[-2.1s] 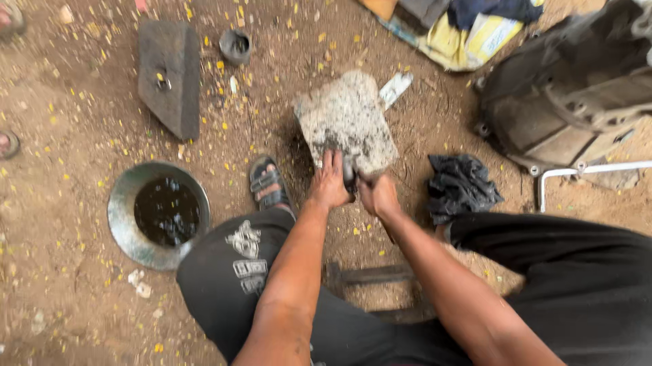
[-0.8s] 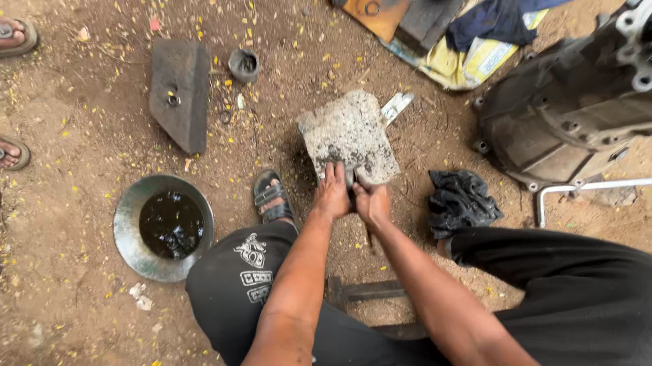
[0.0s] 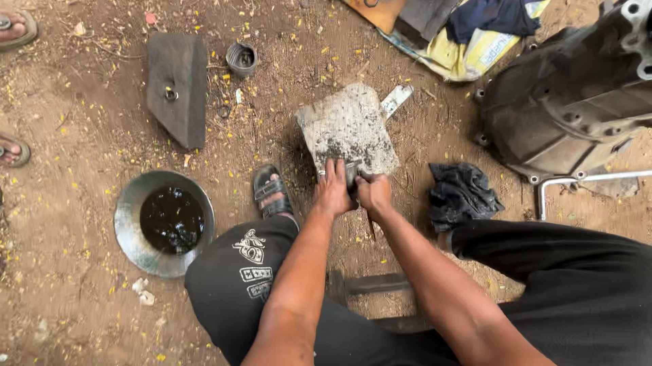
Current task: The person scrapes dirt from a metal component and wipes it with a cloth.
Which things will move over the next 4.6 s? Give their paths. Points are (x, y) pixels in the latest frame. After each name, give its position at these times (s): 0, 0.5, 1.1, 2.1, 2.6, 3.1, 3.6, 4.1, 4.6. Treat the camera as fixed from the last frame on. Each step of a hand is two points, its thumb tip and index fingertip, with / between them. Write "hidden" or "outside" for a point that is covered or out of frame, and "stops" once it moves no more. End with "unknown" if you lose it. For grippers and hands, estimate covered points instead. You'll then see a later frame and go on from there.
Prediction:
flat metal scraper blade: (367, 210) (371, 205) (374, 184) (363, 214) (363, 215) (364, 212) (370, 212) (370, 207) (369, 212)
left hand: (355, 209)/(338, 166) (349, 202)/(339, 159) (348, 202)/(341, 161) (341, 183)/(340, 160) (346, 183)/(343, 162) (348, 181)/(344, 165) (349, 186)/(346, 166) (348, 185)/(345, 158) (343, 194)/(345, 170)

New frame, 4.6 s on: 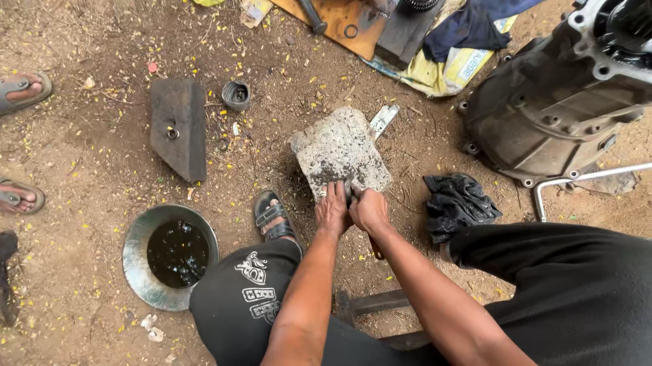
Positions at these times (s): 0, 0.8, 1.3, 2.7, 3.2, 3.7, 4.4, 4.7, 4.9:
flat metal scraper blade: (368, 227) (369, 221) (373, 221) (372, 208) (369, 210) (366, 225) (374, 222) (377, 218) (381, 220)
left hand: (341, 211)/(341, 188) (353, 218)/(341, 187) (358, 219)/(338, 185) (357, 210)/(333, 178) (349, 216)/(336, 185) (346, 202)/(338, 178) (352, 212)/(338, 184) (360, 217)/(338, 181) (357, 214)/(337, 178)
right hand: (360, 202)/(354, 197) (356, 196)/(356, 194) (358, 199)/(362, 199) (366, 213)/(359, 204) (358, 204)/(357, 196) (357, 200)/(352, 198) stops

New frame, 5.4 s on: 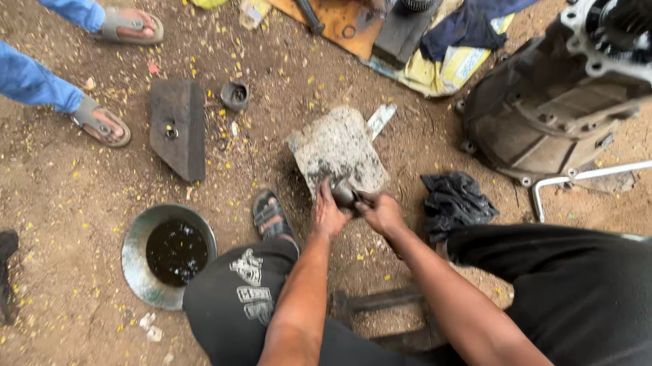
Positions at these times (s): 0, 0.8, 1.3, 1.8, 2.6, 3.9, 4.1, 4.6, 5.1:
flat metal scraper blade: (379, 218) (362, 208) (347, 198) hidden hidden hidden hidden (381, 220) (378, 227)
left hand: (360, 215)/(327, 176) (330, 176)/(328, 182) (323, 165)/(325, 167) (326, 172)/(329, 171) (327, 182)/(327, 177) (327, 170)/(319, 165) (330, 183)/(326, 175) (333, 189)/(328, 179) (335, 177)/(328, 171)
right hand: (360, 206)/(363, 195) (351, 205)/(347, 194) (341, 192)/(341, 189) (344, 195)/(342, 201) (340, 192)/(346, 187) (344, 191)/(341, 192) (343, 194)/(346, 196) (376, 187)/(383, 197) (373, 191)/(367, 197)

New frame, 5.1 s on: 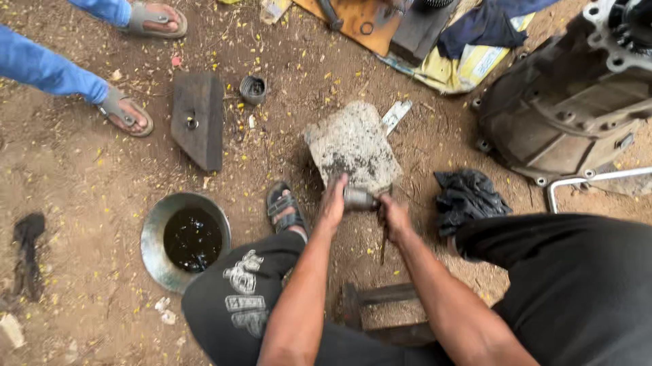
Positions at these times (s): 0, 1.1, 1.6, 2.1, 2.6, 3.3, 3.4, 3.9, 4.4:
bell-shaped metal flange: (357, 199) (303, 161) (317, 162) (299, 179) (311, 204) (296, 182) (304, 182) (322, 197) (310, 210)
flat metal scraper blade: (385, 231) (353, 199) (351, 197) (382, 188) (381, 210) (395, 172) (390, 184) (404, 209) (405, 199)
left hand: (344, 181)/(338, 176) (258, 157)/(292, 144) (290, 168)/(292, 144) (293, 204)/(274, 140) (300, 222)/(300, 147) (255, 192)/(292, 140) (271, 195)/(293, 136) (305, 222)/(318, 151) (275, 229)/(306, 160)
right hand: (380, 196)/(374, 202) (341, 206)/(311, 180) (347, 210)/(317, 174) (367, 200)/(357, 160) (380, 207)/(344, 178) (387, 191)/(373, 146) (382, 199)/(366, 158) (375, 217)/(350, 189) (394, 216)/(368, 184)

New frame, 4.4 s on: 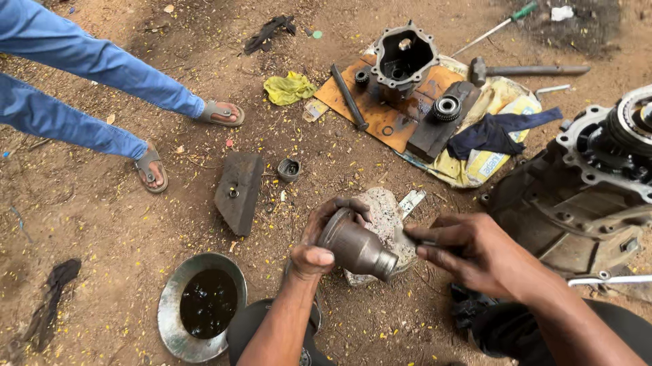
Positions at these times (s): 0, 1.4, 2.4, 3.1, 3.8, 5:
bell-shaped metal flange: (356, 246) (362, 240) (363, 242) (364, 235) (367, 232) (367, 242)
flat metal scraper blade: (433, 245) (438, 259) (440, 255) (440, 250) (442, 244) (457, 256)
left hand: (327, 257)/(355, 207) (344, 241)/(357, 204) (347, 246)/(361, 211) (346, 223)/(362, 207) stops
right hand: (424, 259)/(402, 231) (404, 263)/(384, 238) (408, 262)/(390, 240) (407, 261)/(386, 237) (410, 258)/(392, 235) (415, 254)/(396, 234)

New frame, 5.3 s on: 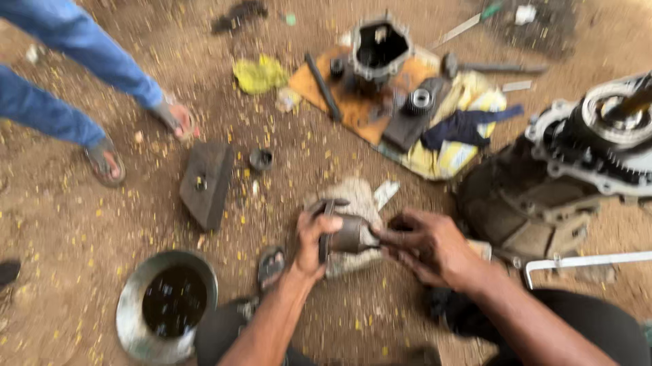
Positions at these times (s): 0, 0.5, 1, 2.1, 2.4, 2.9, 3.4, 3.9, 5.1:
bell-shaped metal flange: (348, 234) (351, 232) (355, 241) (358, 244) (354, 230) (348, 226) (344, 222) (343, 225) (350, 206)
flat metal scraper blade: (424, 243) (433, 239) (436, 247) (440, 249) (444, 242) (441, 243) (440, 255) (443, 222) (392, 280)
left hand: (333, 224)/(345, 204) (334, 233)/(345, 203) (338, 236)/(347, 204) (340, 249)/(349, 201) (339, 244)/(345, 200) (339, 232)/(335, 201) (324, 220)/(326, 204) (309, 208)/(347, 206) (316, 193)/(331, 170)
right hand: (389, 252)/(376, 229) (396, 251)/(378, 231) (396, 252)/(378, 230) (402, 248)/(388, 230) (403, 242)/(389, 221) (395, 244)/(379, 221) (392, 251)/(372, 224) (397, 235)/(383, 214) (370, 240)/(369, 225)

